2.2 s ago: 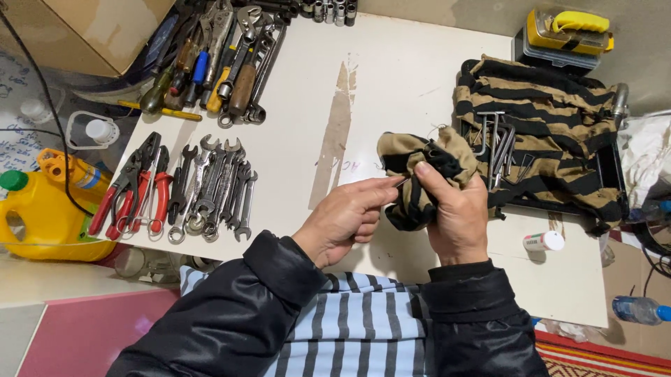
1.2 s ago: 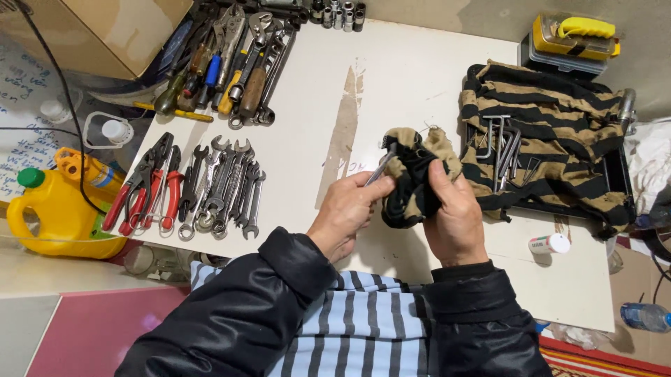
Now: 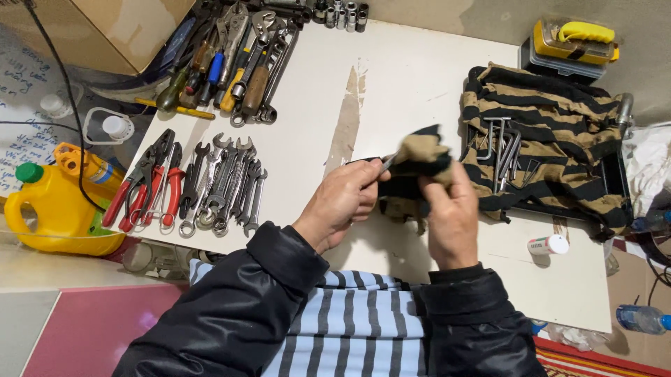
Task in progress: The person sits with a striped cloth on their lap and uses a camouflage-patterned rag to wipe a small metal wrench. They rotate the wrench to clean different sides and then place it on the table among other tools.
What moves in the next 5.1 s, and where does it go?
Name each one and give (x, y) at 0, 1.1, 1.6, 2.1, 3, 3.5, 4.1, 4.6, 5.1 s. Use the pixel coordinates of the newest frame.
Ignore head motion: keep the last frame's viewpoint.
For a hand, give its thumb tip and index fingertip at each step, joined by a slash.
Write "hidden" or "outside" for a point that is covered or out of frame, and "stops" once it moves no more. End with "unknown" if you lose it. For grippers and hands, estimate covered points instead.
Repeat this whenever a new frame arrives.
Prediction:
black and tan striped rag: (417, 173) (427, 189) (417, 188) (420, 201) (411, 191) (392, 224) (407, 233) (420, 229) (417, 234)
left hand: (379, 162)/(387, 177) (403, 187)/(404, 205) (401, 180)/(406, 198) (394, 185)/(395, 203) (399, 185)/(396, 200) (381, 199)/(376, 210) (394, 213)/(390, 225) (411, 219)/(409, 234) (410, 214)/(413, 225)
right hand: (421, 176)/(420, 149) (466, 156)/(456, 162) (434, 169)/(435, 150) (438, 175)/(436, 167) (446, 173)/(418, 150) (398, 198)/(392, 200) (416, 209)/(412, 225) (461, 193)/(449, 213) (443, 208)/(426, 206)

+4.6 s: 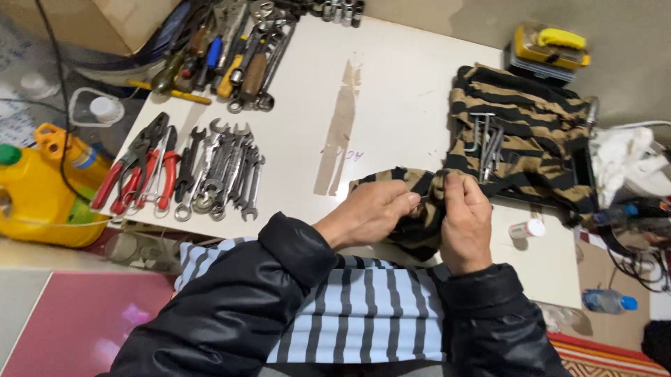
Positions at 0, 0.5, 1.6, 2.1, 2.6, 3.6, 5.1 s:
black and tan striped rag: (419, 209) (417, 214) (416, 196) (415, 195) (413, 195) (412, 195) (415, 203)
left hand: (416, 195)/(411, 211) (412, 194)/(413, 205) (426, 208)/(426, 215) (422, 206)/(423, 213) (425, 206)/(425, 216) (422, 210)/(421, 220) (416, 201)/(417, 217)
right hand: (458, 175)/(446, 194) (442, 189)/(425, 187) (449, 180)/(441, 188) (440, 186)/(433, 192) (446, 178)/(439, 189) (442, 180)/(435, 195) (436, 194)/(425, 193)

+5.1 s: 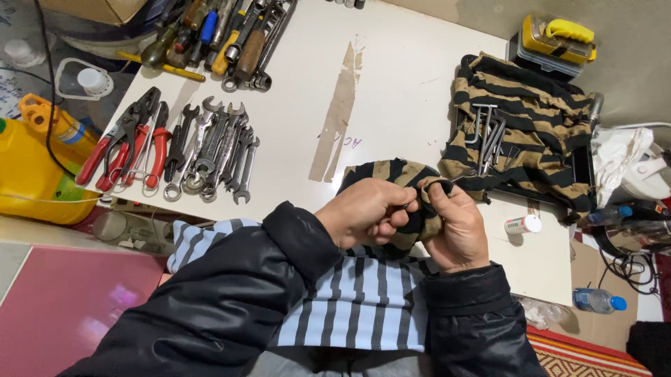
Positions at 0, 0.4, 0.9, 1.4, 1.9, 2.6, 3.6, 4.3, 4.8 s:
black and tan striped rag: (411, 194) (405, 197) (388, 177) (403, 183) (405, 183) stops
left hand: (412, 191)/(413, 208) (412, 190)/(406, 198) (410, 186)/(405, 198) (414, 203)/(407, 210) (418, 205)/(414, 212) (422, 208)/(412, 219) (416, 202)/(420, 219) (418, 197)/(418, 211) (422, 200)/(421, 214)
right hand: (433, 186)/(422, 184) (428, 180)/(419, 178) (425, 182)/(414, 179) (455, 168)/(442, 172) (458, 167)/(446, 178) (438, 178)/(430, 177) (458, 171)/(446, 173) stops

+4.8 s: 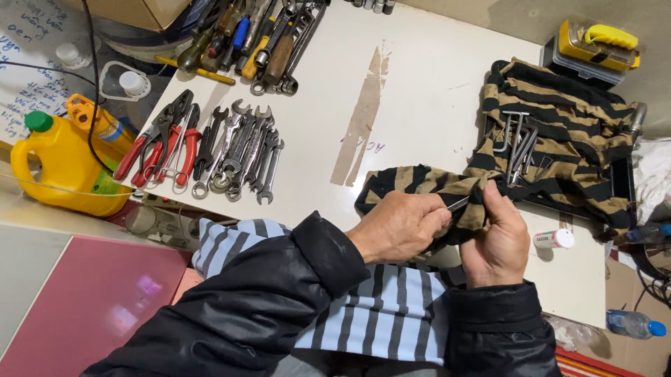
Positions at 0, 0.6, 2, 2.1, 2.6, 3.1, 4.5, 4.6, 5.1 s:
black and tan striped rag: (435, 192) (434, 190) (437, 194) (436, 193) (437, 193) (432, 193) (437, 209) stops
small metal wrench: (457, 204) (452, 205) (456, 206) (453, 206) (456, 205) (447, 204) (445, 196) (446, 196) (439, 201)
left hand: (448, 209)/(446, 223) (445, 207)/(443, 222) (447, 211)/(442, 227) (446, 210)/(442, 225) (449, 211)/(444, 226) (443, 210)/(435, 220) (435, 199)/(439, 191) (435, 200)/(439, 191) (438, 217)/(438, 199)
right hand: (488, 180)/(476, 184) (478, 187)/(471, 190) (485, 185)/(475, 183) (481, 187)/(472, 185) (485, 186)/(476, 187) (474, 187)/(468, 188) (476, 183)/(462, 185) (476, 184)/(464, 188) (474, 188)/(464, 192)

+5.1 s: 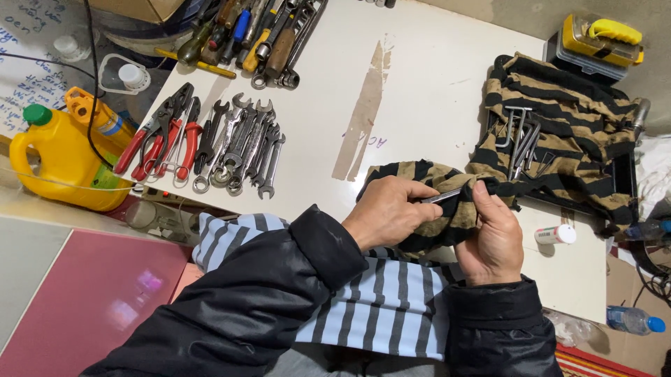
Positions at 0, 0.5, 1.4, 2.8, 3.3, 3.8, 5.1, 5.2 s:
black and tan striped rag: (438, 199) (436, 194) (432, 193) (426, 190) (425, 187) (422, 190) (438, 191) (437, 189)
small metal wrench: (442, 196) (444, 199) (442, 201) (438, 207) (437, 211) (436, 213) (443, 200) (446, 202)
left hand: (441, 212)/(441, 194) (443, 208)/(445, 199) (443, 208)/(442, 203) (443, 221)/(442, 211) (442, 223)/(440, 212) (441, 227)/(437, 214) (433, 211)/(427, 211) (436, 219)/(427, 218)
right hand: (477, 183)/(467, 187) (475, 177)/(466, 193) (468, 181)/(457, 190) (467, 185)/(457, 187) (462, 185)/(452, 189) (457, 186)/(450, 188) (476, 185)/(477, 181) (475, 183)/(482, 178)

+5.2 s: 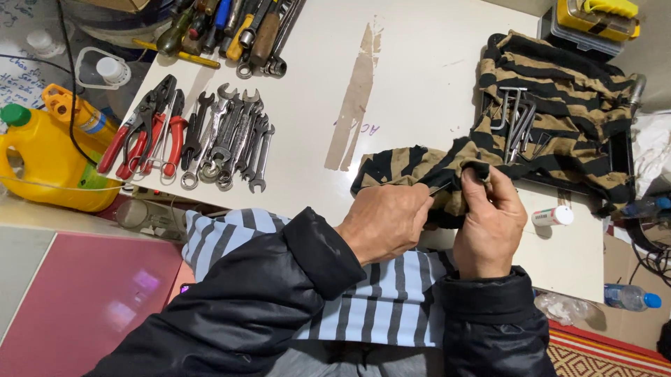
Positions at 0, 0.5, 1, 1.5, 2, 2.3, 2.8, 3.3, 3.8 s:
small metal wrench: (439, 188) (443, 194) (454, 188) (443, 193) (442, 193) (457, 193) (454, 193) (464, 170) (451, 193)
left hand: (429, 207)/(420, 206) (432, 203)/(420, 216) (437, 198)/(442, 208) (435, 197)/(439, 210) (439, 197)/(440, 212) (441, 201)/(441, 220) (437, 192)/(436, 215) (433, 187)/(431, 210) (436, 197)/(435, 217)
right hand: (468, 168)/(475, 163) (474, 167)/(487, 161) (490, 174)/(491, 163) (461, 178)/(470, 168) (458, 178)/(475, 163) (492, 172)/(508, 165) (486, 171)/(502, 162) (447, 177)/(429, 180) (475, 167)/(464, 173)

